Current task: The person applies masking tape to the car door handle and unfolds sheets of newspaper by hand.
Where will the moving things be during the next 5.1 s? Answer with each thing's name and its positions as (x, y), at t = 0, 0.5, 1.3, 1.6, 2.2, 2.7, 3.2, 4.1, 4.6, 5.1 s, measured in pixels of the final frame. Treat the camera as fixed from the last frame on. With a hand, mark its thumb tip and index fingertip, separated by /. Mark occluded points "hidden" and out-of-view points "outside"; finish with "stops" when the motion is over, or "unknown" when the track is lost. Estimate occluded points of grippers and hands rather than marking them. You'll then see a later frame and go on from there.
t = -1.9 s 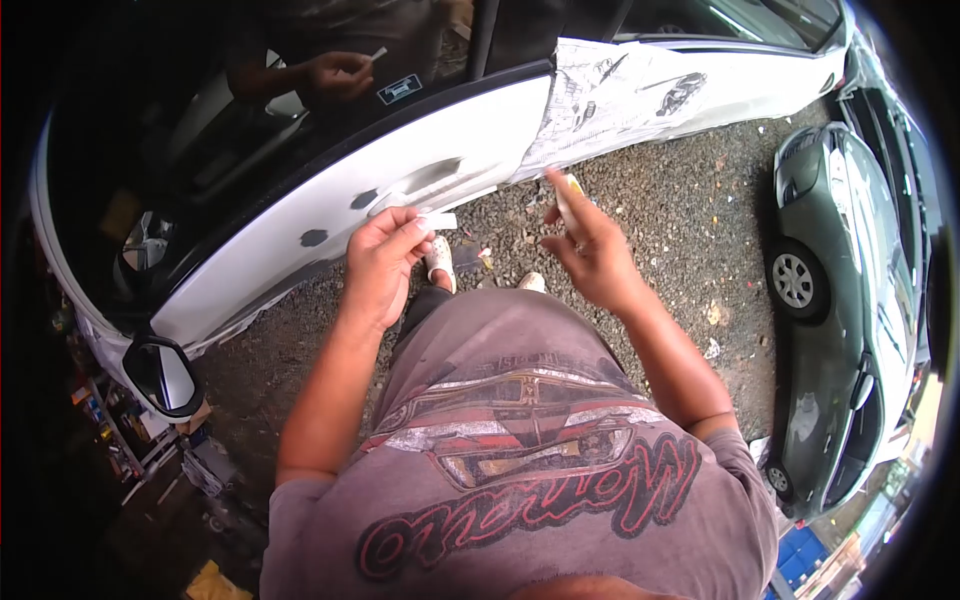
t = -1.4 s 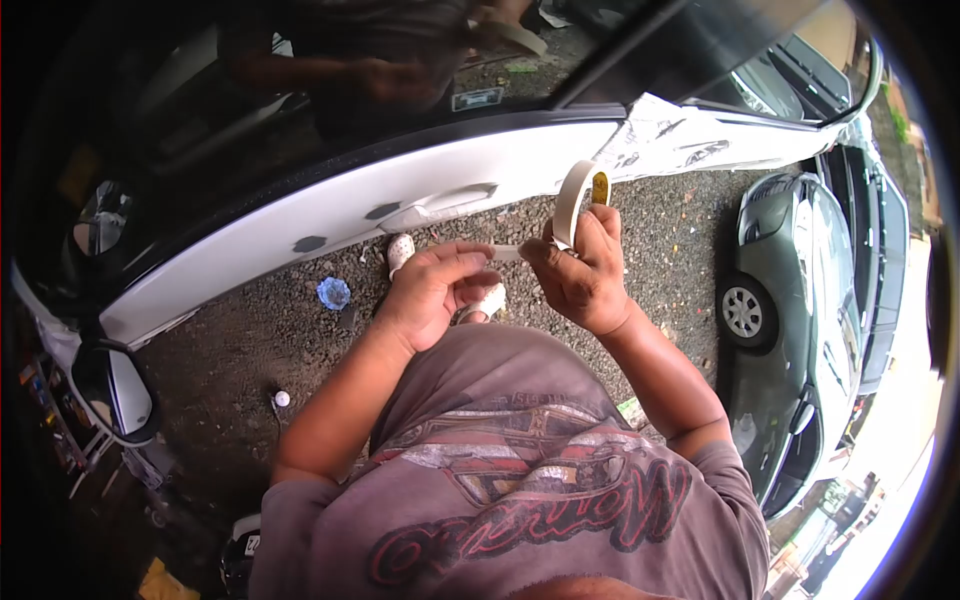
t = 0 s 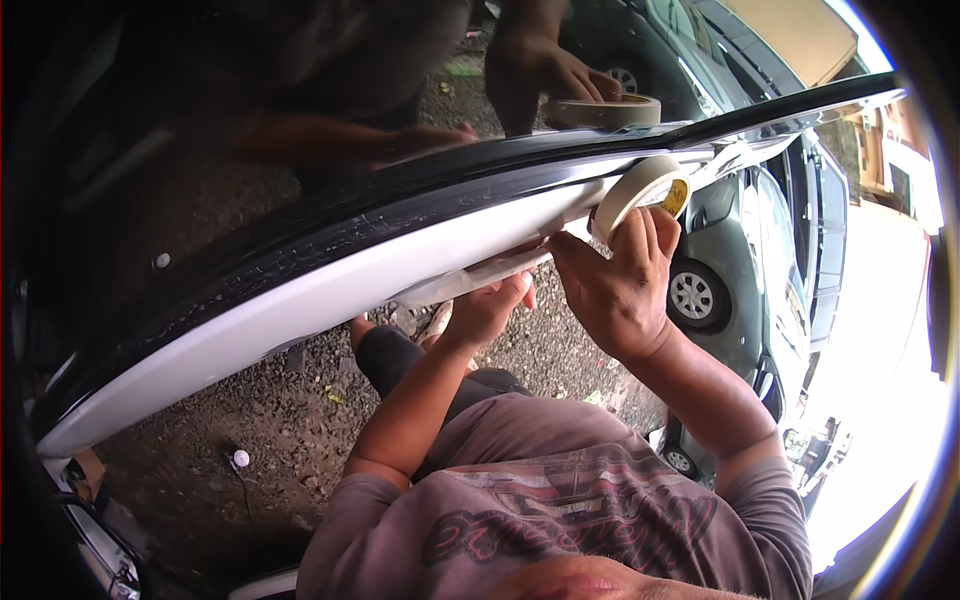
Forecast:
roll of masking tape: (641, 199) (635, 217) (631, 253) (633, 241) (635, 243) (634, 246) (647, 247) (631, 233) (618, 236) (646, 302)
short strip of masking tape: (525, 259) (518, 262) (523, 261) (524, 258) (529, 255) (531, 255) (534, 251) (536, 253) (528, 255) (523, 236)
left hand: (526, 277)/(535, 251) (528, 282)/(534, 250) (537, 306)/(533, 261) (543, 298)/(540, 268) (536, 299)/(537, 261) (537, 294)/(539, 262) (532, 281)/(535, 257) (526, 301)/(519, 238) (530, 290)/(533, 245) (547, 342)/(535, 287)
right hand: (572, 259)/(560, 234) (568, 284)/(542, 249) (570, 293)/(546, 255) (571, 293)/(551, 250) (575, 296)/(562, 246) (572, 299)/(567, 246) (589, 304)/(588, 250) (582, 269)/(581, 229) (576, 279)/(578, 233) (633, 341)/(636, 297)

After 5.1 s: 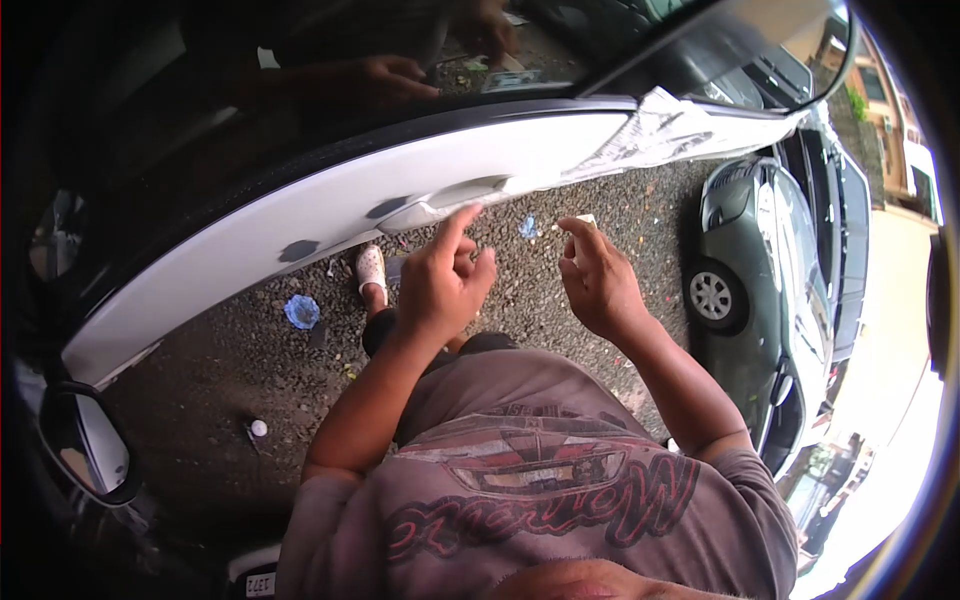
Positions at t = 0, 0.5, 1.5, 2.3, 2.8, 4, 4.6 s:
roll of masking tape: (581, 228) (640, 301) (630, 335) (554, 351) (479, 286) (533, 227) (530, 242)
left hand: (488, 255)/(475, 210) (501, 254)/(484, 183) (488, 219)/(473, 201) (476, 213)/(474, 215) (502, 191)/(486, 215) (534, 203)/(556, 177) (553, 211)/(553, 179)
right hand: (573, 264)/(569, 224) (622, 324)/(630, 292) (624, 340)/(632, 320) (551, 350)/(558, 338) (472, 305)/(485, 252) (516, 238)/(556, 196) (510, 253)/(541, 211)

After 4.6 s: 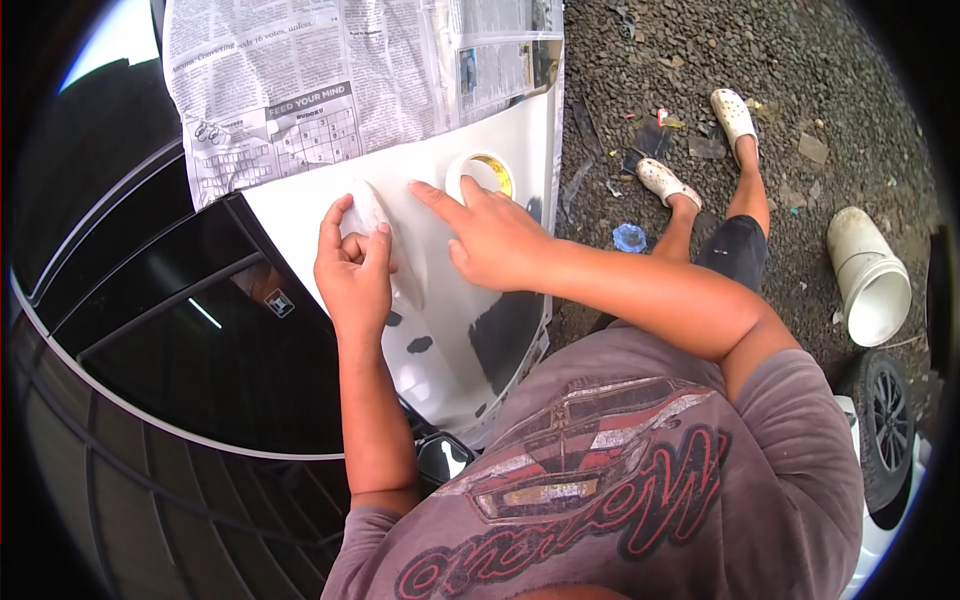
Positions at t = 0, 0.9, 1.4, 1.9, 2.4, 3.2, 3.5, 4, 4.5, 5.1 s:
roll of masking tape: (480, 180) (525, 171) (542, 182) (563, 181) (378, 460) (342, 575) (342, 582) (362, 564) (461, 526) (355, 504)
left hand: (381, 226)/(357, 203) (379, 228)/(361, 195) (387, 240)/(368, 195) (408, 282)/(371, 251) (439, 325)/(396, 297) (458, 355)/(428, 339) (455, 331)/(403, 321) (454, 319)/(392, 321) (408, 303)/(391, 291) (392, 489)/(326, 478)
right hand: (457, 244)/(416, 186) (495, 228)/(462, 164) (513, 242)/(481, 178) (533, 236)/(508, 173) (410, 505)/(371, 467) outside/(376, 599) outside (392, 588)/(427, 534) (493, 549)/(484, 464) (413, 528)/(266, 457)

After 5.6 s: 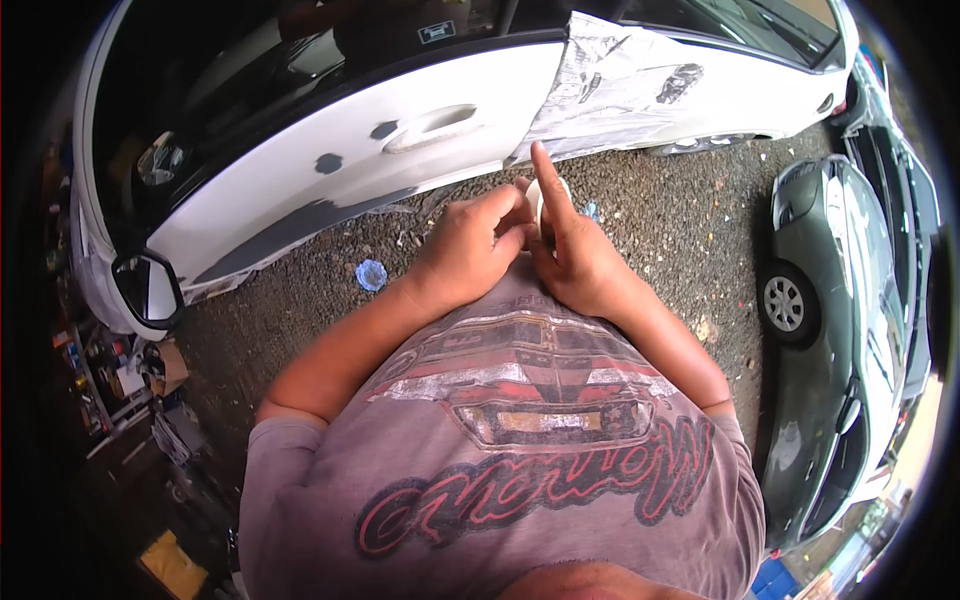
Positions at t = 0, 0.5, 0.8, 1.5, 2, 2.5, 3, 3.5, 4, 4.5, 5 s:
roll of masking tape: (543, 206) (504, 194) (480, 188) (496, 164) (594, 195) (492, 187) hidden hidden hidden hidden hidden
long strip of masking tape: hidden hidden (460, 204) (445, 169) (410, 166) (448, 175) (443, 145) (444, 139) (437, 140) (434, 136) (449, 129)
left hand: (524, 230)/(523, 213) (488, 203)/(486, 201) (446, 206)/(445, 208) (405, 175)/(398, 179) (381, 185)/(377, 190) (413, 187)/(407, 187) (409, 158)/(406, 156) (409, 153)/(403, 152) (402, 158)/(382, 165) (408, 153)/(380, 162) (442, 146)/(419, 129)
right hand: (532, 233)/(546, 145) (509, 221)/(504, 147) (477, 209)/(483, 177) (490, 166)/(495, 163) (585, 187)/(595, 175) (483, 173)/(480, 170) (482, 138)/(485, 141) (479, 130)/(480, 134) (465, 142)/(489, 163) (458, 134)/(495, 161) (498, 160)/(517, 190)

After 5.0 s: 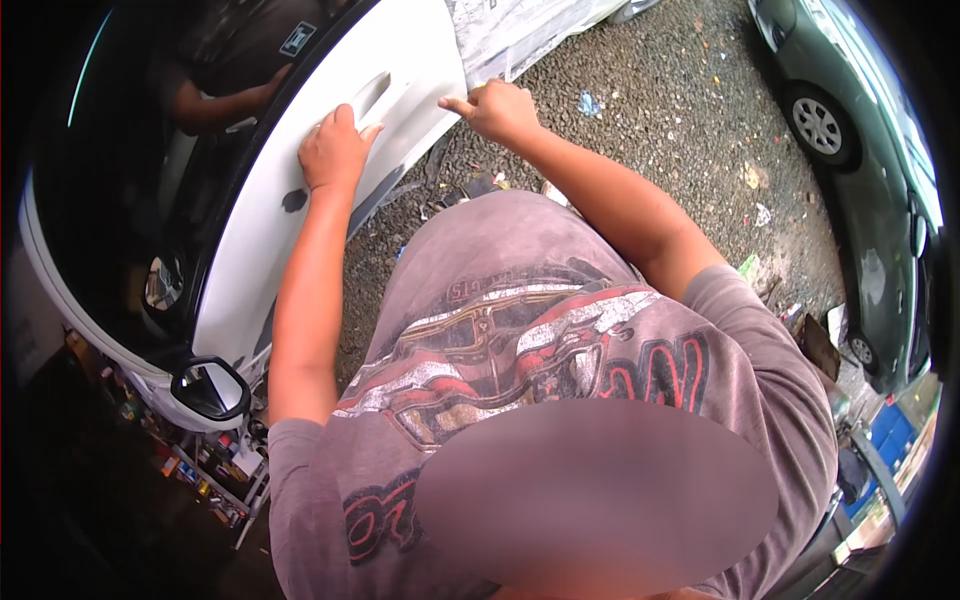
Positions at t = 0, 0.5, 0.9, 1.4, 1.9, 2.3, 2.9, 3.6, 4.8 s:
long strip of masking tape: (381, 105) (412, 80) (387, 94) (371, 90) (398, 81) (362, 120) stops
white car side mirror: (210, 390) (210, 390) (210, 390) (210, 390) (210, 390) (210, 390) (210, 390) (210, 390) (183, 385)
left hand: (378, 126)/(347, 126) (413, 94)/(382, 93) (393, 115)/(369, 108) (377, 127)/(362, 117) (440, 70)/(394, 81) (450, 116)/(411, 98) (431, 224)/(424, 222) (279, 439)/(264, 442) (178, 370)/(168, 374)
right hand: (439, 107)/(479, 123) (527, 116)/(545, 149) (586, 148)/(591, 174) (647, 154)/(643, 178) (652, 166)/(652, 185) (643, 172)/(635, 170) (574, 182)/(561, 155) (450, 283)/(430, 259) (406, 245)/(386, 223)

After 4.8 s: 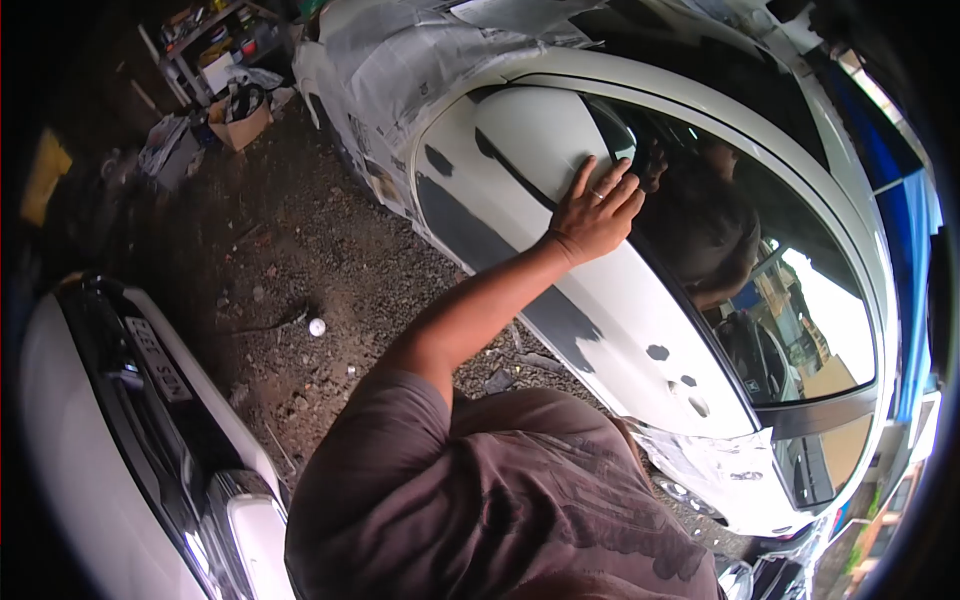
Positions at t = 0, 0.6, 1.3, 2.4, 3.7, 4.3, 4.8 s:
roll of masking tape: hidden hidden (375, 286) (411, 26) outside hidden hidden
loose newspaper sheet: hidden outside outside outside outside outside (706, 61)
left hand: (629, 212)/(635, 197) (438, 444)/(446, 456) (347, 275)/(358, 247) outside outside outside (456, 7)/outside
right hand: (602, 431)/(611, 409) (583, 408)/(582, 383) (365, 293)/(363, 240) (391, 41)/(415, 23) outside outside (842, 58)/(847, 67)

